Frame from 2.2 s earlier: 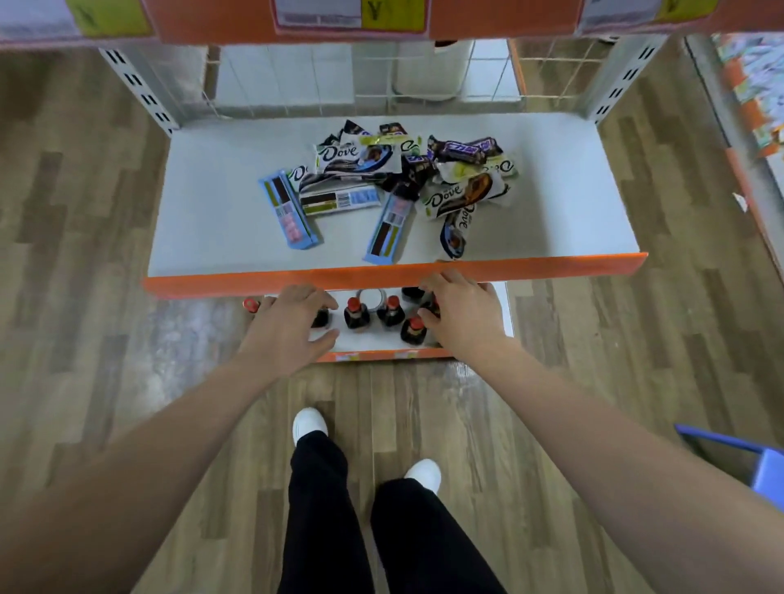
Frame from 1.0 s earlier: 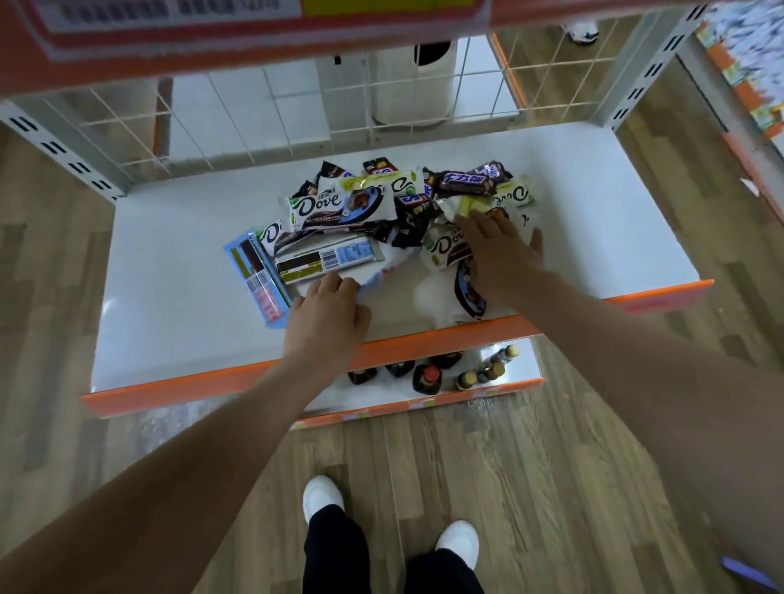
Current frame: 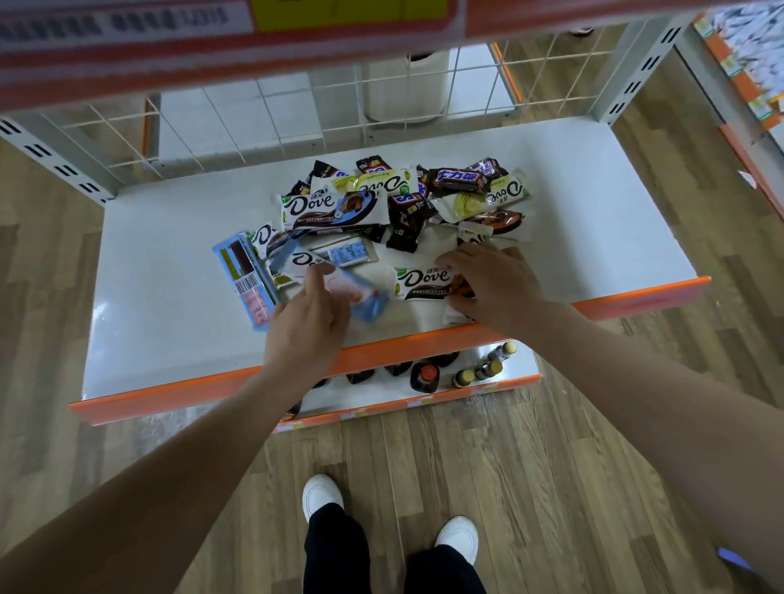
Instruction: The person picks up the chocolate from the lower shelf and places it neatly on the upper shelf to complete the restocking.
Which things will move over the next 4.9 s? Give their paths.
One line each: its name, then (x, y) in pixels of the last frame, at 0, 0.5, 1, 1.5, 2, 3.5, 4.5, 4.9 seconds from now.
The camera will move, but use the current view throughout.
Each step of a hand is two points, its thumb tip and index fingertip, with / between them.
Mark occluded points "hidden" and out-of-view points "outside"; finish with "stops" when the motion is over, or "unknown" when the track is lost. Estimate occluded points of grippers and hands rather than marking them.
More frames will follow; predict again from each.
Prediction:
light blue Dove chocolate bar: (343, 288) (334, 288) (335, 290) (332, 297) (293, 322) hidden hidden hidden
white and brown Dove chocolate bar: (441, 282) (437, 284) (437, 285) (434, 286) (438, 306) hidden hidden hidden
left hand: (341, 296)/(330, 274) (328, 301)/(313, 271) (327, 305)/(310, 282) (324, 309)/(307, 286) (265, 360)/(244, 337) unknown
right hand: (445, 293)/(436, 256) (439, 297)/(440, 262) (438, 296)/(443, 259) (439, 296)/(442, 261) (461, 347)/(462, 299) unknown

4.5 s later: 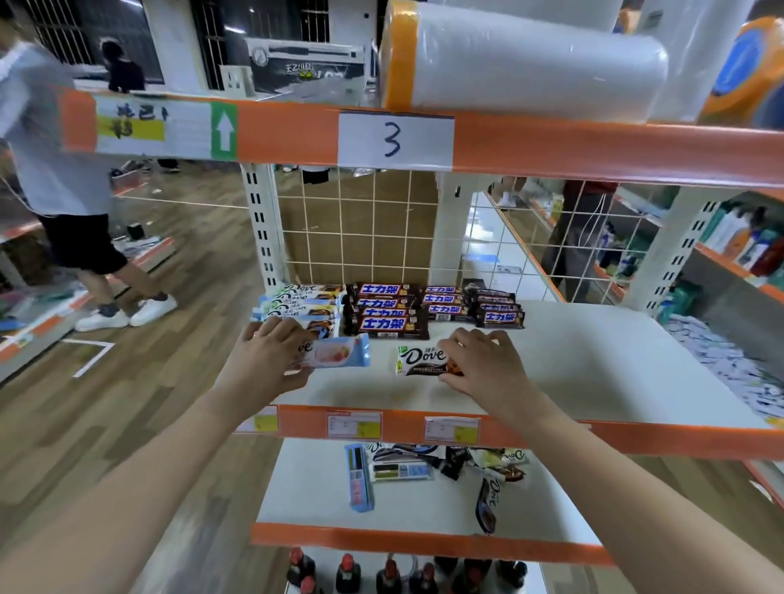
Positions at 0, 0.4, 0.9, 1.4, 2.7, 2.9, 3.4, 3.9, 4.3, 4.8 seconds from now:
light blue Dove chocolate bar: (326, 353) (299, 347) (289, 341) (287, 346) (279, 336) (279, 336) hidden hidden hidden hidden
white and brown Dove chocolate bar: (435, 360) (400, 350) (380, 342) (369, 341) (284, 356) stops
left hand: (307, 367)/(302, 346) (281, 364)/(281, 339) (270, 364)/(275, 331) (274, 362)/(270, 329) (237, 359)/(232, 332) (256, 352)/(251, 325) (351, 371)/(346, 339) (457, 422)/(444, 393) (486, 506)/(470, 473) (439, 584)/(429, 552)
right hand: (440, 380)/(444, 350) (398, 356)/(400, 327) (378, 350)/(381, 322) (368, 348)/(372, 322) (290, 356)/(300, 327) (331, 351)/(340, 323) (479, 377)/(486, 351) (577, 435)/(577, 410) (563, 528)/(567, 510) (525, 584)/(528, 564)

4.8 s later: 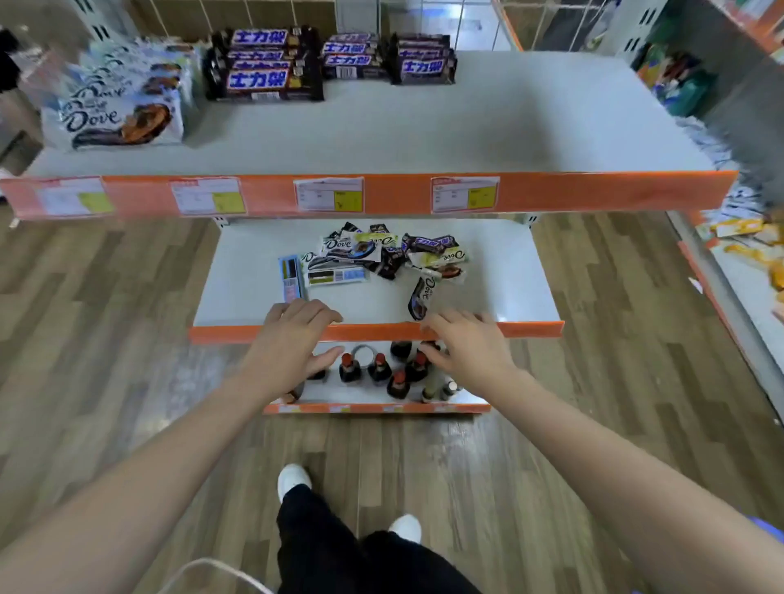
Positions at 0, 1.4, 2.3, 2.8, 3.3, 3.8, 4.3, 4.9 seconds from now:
white Dove chocolate bar with blue swirl: (336, 276) (336, 276) (353, 289) (352, 296) (340, 292) (345, 299) stops
white Dove chocolate bar with blue swirl: (421, 296) (415, 297) (403, 295) (413, 289) (406, 299) (409, 303) (409, 303) (400, 305)
left hand: (338, 354)/(331, 330) (330, 299)/(323, 275) (337, 301)/(337, 293) (344, 312)/(332, 297) (350, 307)/(339, 297) (338, 299)/(343, 278) (336, 305)/(329, 290) (331, 309)/(322, 296)
right hand: (424, 348)/(430, 333) (404, 303)/(406, 287) (391, 308)/(394, 303) (423, 310)/(424, 287) (410, 310)/(415, 290) (413, 307)/(414, 289) (413, 305)/(413, 287) (411, 329)/(412, 307)

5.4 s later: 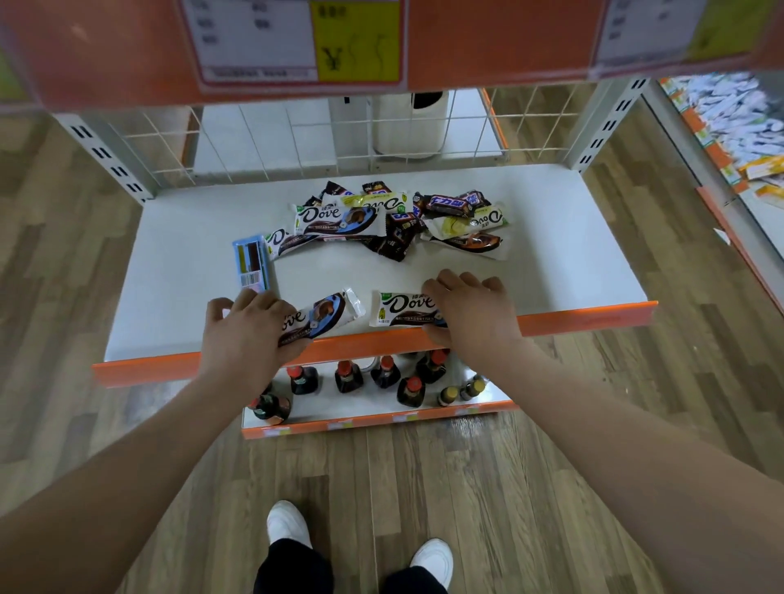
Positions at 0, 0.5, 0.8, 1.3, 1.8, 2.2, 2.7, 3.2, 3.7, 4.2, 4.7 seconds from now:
white Dove chocolate bar with blue swirl: (314, 318) (274, 354) (248, 370) (160, 308) outside outside outside outside outside hidden hidden
white Dove chocolate bar with blue swirl: (416, 309) (428, 344) (470, 344) (499, 274) (487, 36) outside outside outside outside outside outside
left hand: (303, 337)/(287, 314) (240, 414)/(222, 369) (203, 457)/(184, 394) (90, 434)/(30, 326) outside unknown
right hand: (441, 347)/(443, 311) (438, 355)/(436, 305) (503, 429)/(508, 354) (558, 400)/(558, 284) (574, 171)/outside outside outside outside outside outside outside

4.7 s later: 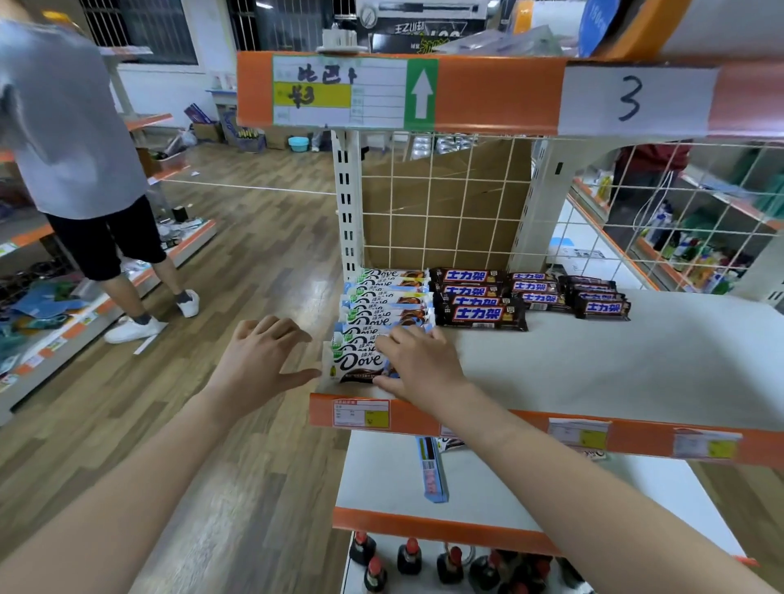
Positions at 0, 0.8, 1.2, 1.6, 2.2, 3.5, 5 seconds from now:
light blue Dove chocolate bar: (431, 469) (431, 469) (431, 469) (431, 469) (431, 469) (431, 469) (464, 473)
white Dove chocolate bar with blue swirl: (498, 438) (498, 438) (498, 438) (498, 438) (498, 438) (498, 438) (504, 468)
left hand: (320, 371)/(304, 347) (392, 365)/(377, 347) (561, 406)/(540, 376) (672, 478)/(662, 440) (581, 590)/(554, 567) (454, 504)/(444, 486) (475, 504)/(464, 480)
right hand: (372, 372)/(378, 340) (461, 365)/(466, 331) (636, 429)/(652, 390) (769, 476)/(774, 437) outside/(660, 576) (515, 501)/(515, 486) (520, 489)/(517, 474)

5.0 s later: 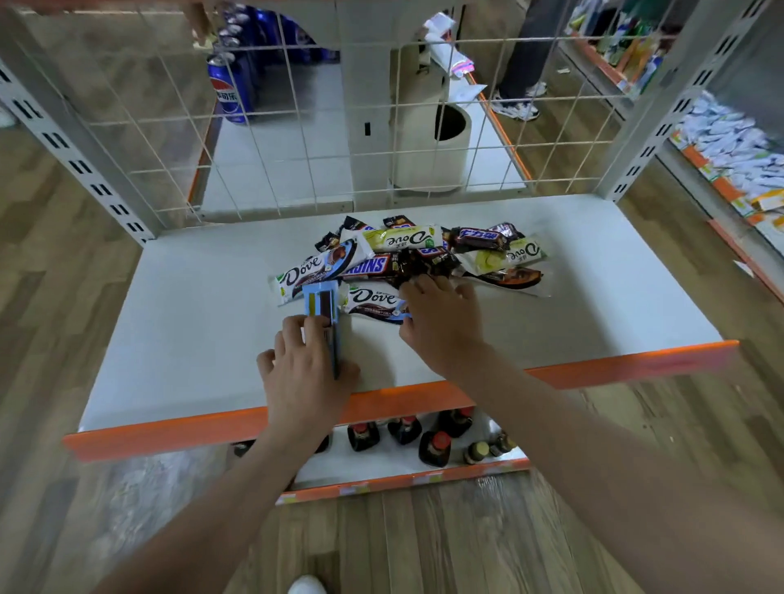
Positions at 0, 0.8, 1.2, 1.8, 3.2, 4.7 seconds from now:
light blue Dove chocolate bar: (322, 326) (319, 323) (327, 321) (323, 333) (257, 464) hidden
white Dove chocolate bar with blue swirl: (382, 301) (399, 321) (406, 327) (417, 324) (519, 456) hidden
left hand: (342, 368)/(321, 336) (322, 349)/(292, 335) (322, 338)/(300, 321) (313, 340)/(289, 333) outside/(159, 518) unknown
right hand: (417, 328)/(412, 307) (408, 328)/(415, 305) (406, 338)/(408, 301) (416, 325)/(426, 297) (560, 542)/(531, 458) unknown

